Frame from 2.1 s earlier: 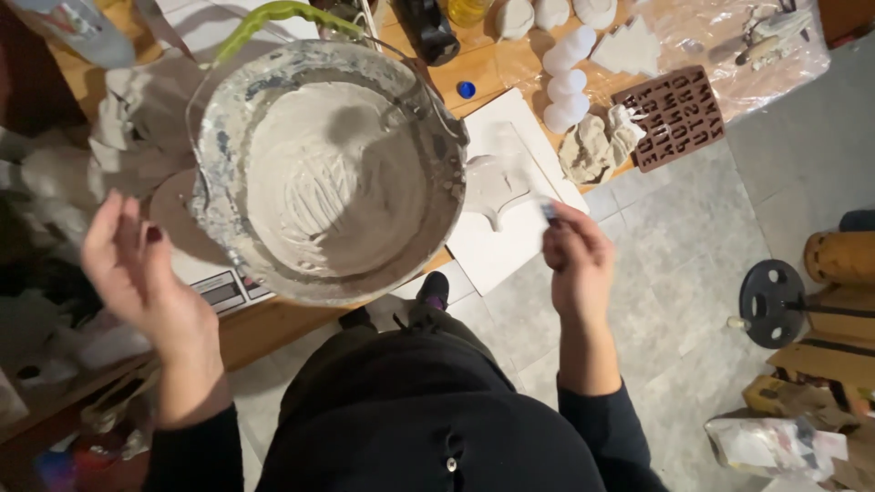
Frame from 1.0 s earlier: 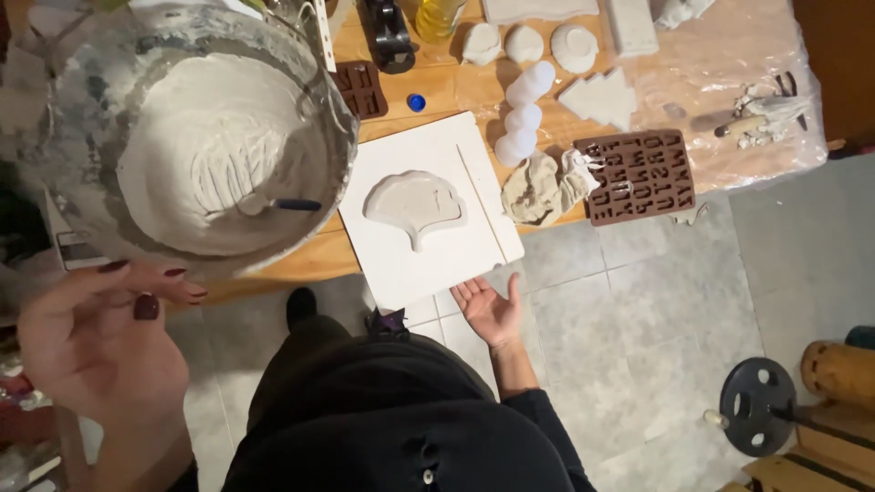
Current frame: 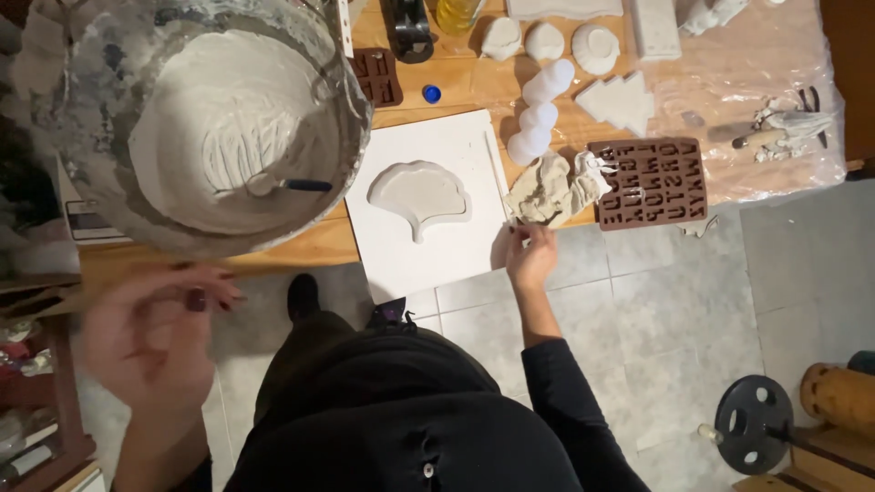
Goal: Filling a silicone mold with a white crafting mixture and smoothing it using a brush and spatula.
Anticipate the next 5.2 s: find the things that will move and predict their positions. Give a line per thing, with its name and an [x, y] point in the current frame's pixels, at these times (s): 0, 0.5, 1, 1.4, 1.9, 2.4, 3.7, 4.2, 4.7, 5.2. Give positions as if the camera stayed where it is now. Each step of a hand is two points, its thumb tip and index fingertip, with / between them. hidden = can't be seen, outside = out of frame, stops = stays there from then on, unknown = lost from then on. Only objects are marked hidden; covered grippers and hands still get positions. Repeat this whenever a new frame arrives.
thin wooden skewer: [498, 182] [487, 179] [411, 151] [320, 117] stops
ginkgo leaf silicone mold: [418, 193] [418, 193] [418, 193] [418, 193] [418, 193] [418, 193] [418, 193] [418, 193] [386, 218] [399, 224]
white square board: [431, 206] [430, 209] [433, 220] [410, 230] stops
left hand: [202, 298]/[191, 285] [379, 286]/[383, 294] [380, 282]/[386, 285] [341, 290]/[349, 293] [315, 286]/[327, 290] [303, 289]/[312, 290] [349, 246]/[344, 244] [349, 249]/[344, 248] [357, 251]/[353, 252] [379, 248]/[361, 206]
right hand: [516, 231]/[518, 228] [518, 228]/[521, 227] [364, 129]/[365, 123] [512, 208]/[503, 201] [521, 287]/[473, 276] [525, 286]/[480, 273] [475, 227]/[467, 220] [483, 224]/[476, 216] [478, 223]/[473, 211] [473, 217]/[466, 213]

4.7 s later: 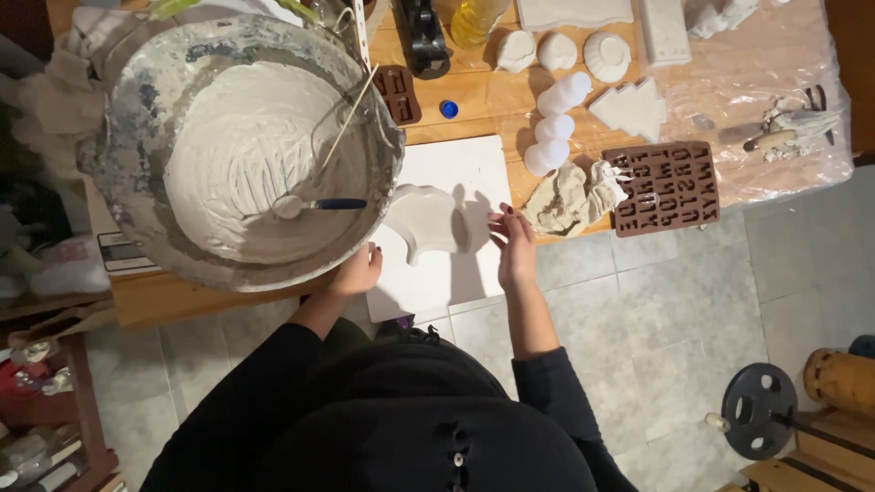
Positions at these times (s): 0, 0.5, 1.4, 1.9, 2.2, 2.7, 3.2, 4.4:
ginkgo leaf silicone mold: [422, 217] [440, 223] [452, 236] [448, 235] [447, 237] [447, 236] [439, 236] [434, 237]
left hand: [379, 251]/[375, 253] [406, 247]/[385, 206] [411, 249]/[416, 235] [413, 249]/[417, 234] [413, 250]/[417, 236] [412, 249]/[418, 237] [422, 268]/[398, 212] [410, 271]/[399, 227]
right hand: [501, 217]/[493, 205] [494, 211]/[485, 207] [498, 193]/[486, 196] [486, 199]/[481, 194] [494, 189]/[482, 192] [478, 195]/[468, 198] [498, 195]/[490, 195] [499, 189]/[490, 186]

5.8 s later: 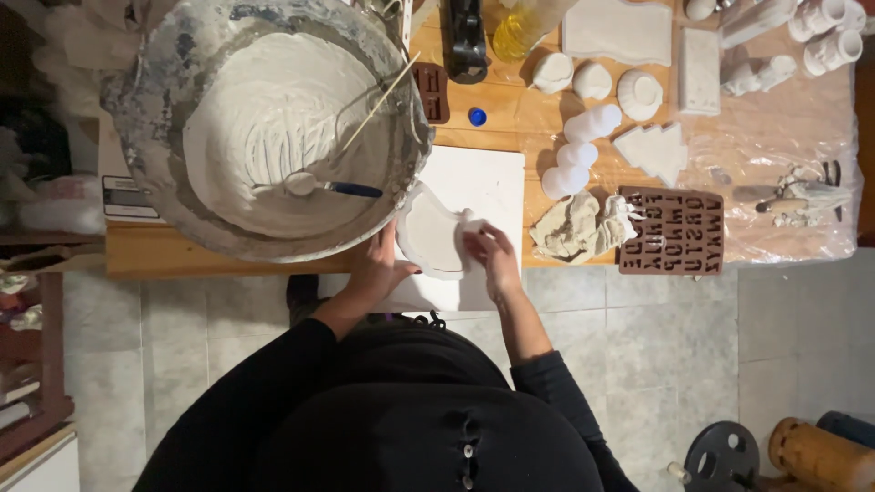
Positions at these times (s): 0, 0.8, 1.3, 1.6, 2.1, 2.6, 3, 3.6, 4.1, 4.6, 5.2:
left hand: [417, 273]/[393, 212] [417, 275]/[394, 214] [437, 281]/[404, 191] [434, 293]/[403, 222] [431, 291]/[400, 220] [431, 289]/[399, 218] [416, 281]/[398, 219] [413, 281]/[397, 220] [411, 263]/[399, 220] [409, 239]/[411, 229] [410, 237]/[415, 215]
right hand: [488, 235]/[489, 225] [496, 241]/[492, 230] [489, 254]/[485, 243] [482, 188]/[476, 176] [492, 196]/[485, 183] [483, 249]/[483, 237] [479, 253]/[483, 239] [478, 255]/[487, 231] [487, 261]/[483, 256] [495, 257]/[481, 249] [492, 250]/[476, 240]

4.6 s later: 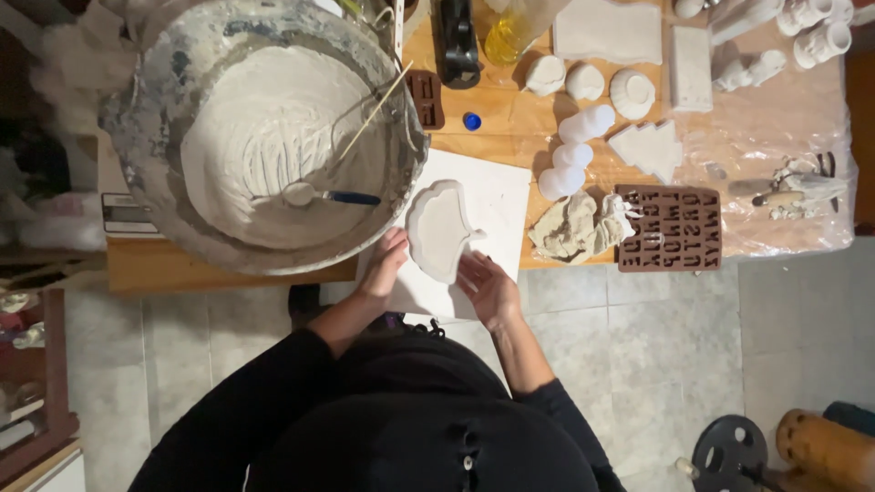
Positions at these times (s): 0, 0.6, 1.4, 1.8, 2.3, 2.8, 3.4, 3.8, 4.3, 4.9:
thin wooden skewer: [375, 111] [375, 111] [375, 111] [375, 111] [375, 111] [375, 111] [385, 99] [414, 106] [407, 95] [564, 207]
ginkgo leaf silicone mold: [437, 231] [432, 229] [435, 227] [438, 227] [437, 228] [440, 229] [429, 209] stops
left hand: [401, 247]/[403, 236] [402, 245]/[406, 222] [391, 257]/[391, 252] [404, 251]/[404, 220] [403, 255]/[398, 225] [403, 260]/[398, 225] [407, 267]/[402, 237] [374, 277]/[373, 274] [375, 292]/[367, 291] [364, 272]/[364, 262]
right hand: [488, 261]/[474, 254] [484, 255]/[468, 245] [500, 261]/[487, 254] [490, 254]/[473, 245] [502, 255]/[488, 246] [504, 253]/[489, 245] [353, 141]/[351, 135] [374, 123]/[372, 142] [370, 121]/[382, 127] [530, 205]/[529, 208]

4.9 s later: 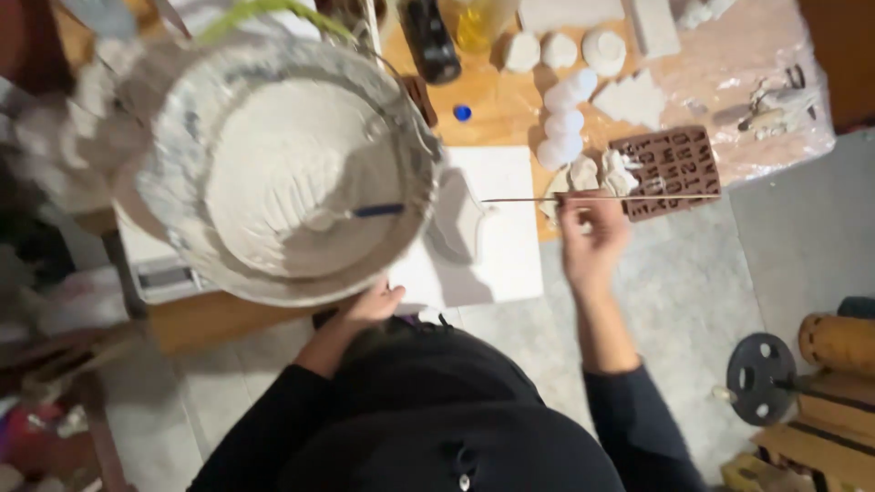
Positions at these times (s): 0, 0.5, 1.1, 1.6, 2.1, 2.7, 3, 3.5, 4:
thin wooden skewer: [599, 198] [541, 213] [543, 214] [547, 219] [544, 224] [582, 196] [417, 185] stops
left hand: [402, 290]/[398, 280] [411, 292]/[409, 257] [421, 291]/[424, 263] [424, 291]/[427, 263] [425, 292]/[428, 266] [418, 293]/[426, 277] [411, 291]/[422, 279] [417, 261]/[415, 229] [417, 265]/[416, 229]
right hand: [566, 203]/[565, 205] [517, 223]/[523, 222] [517, 225]/[522, 222] [516, 230]/[520, 226] [516, 232]/[518, 228] [551, 191]/[552, 181] [509, 203]/[532, 168] [513, 241]/[493, 239] [516, 236]/[497, 234]

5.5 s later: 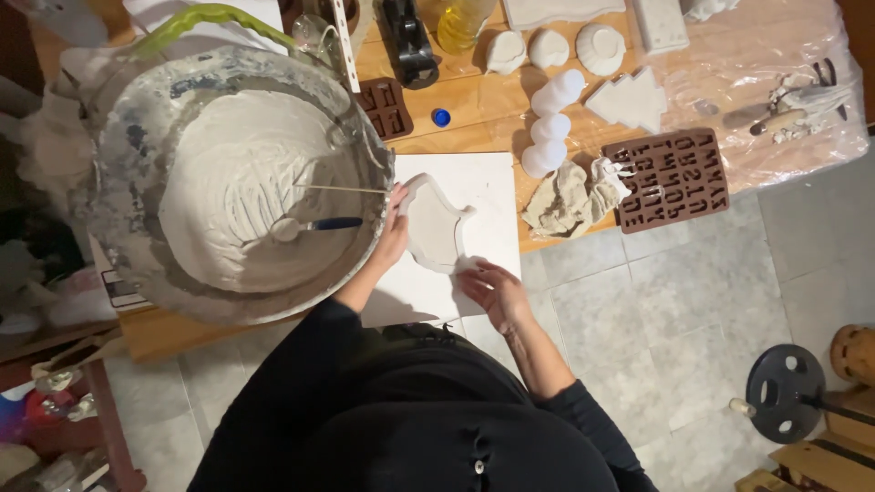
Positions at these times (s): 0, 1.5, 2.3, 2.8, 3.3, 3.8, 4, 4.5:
left hand: [406, 215]/[403, 184] [385, 244]/[392, 221] [391, 245]/[397, 228] [387, 252]/[389, 236] [386, 250]/[388, 241] [404, 248]/[400, 239] [406, 248]/[406, 241] [425, 255]/[426, 247]
right hand: [483, 273]/[473, 262] [517, 238]/[515, 219] [511, 247]/[504, 234] [509, 246]/[505, 233] [506, 247]/[503, 235] [492, 257]/[489, 249] [486, 263]/[480, 254] [481, 267]/[481, 254]

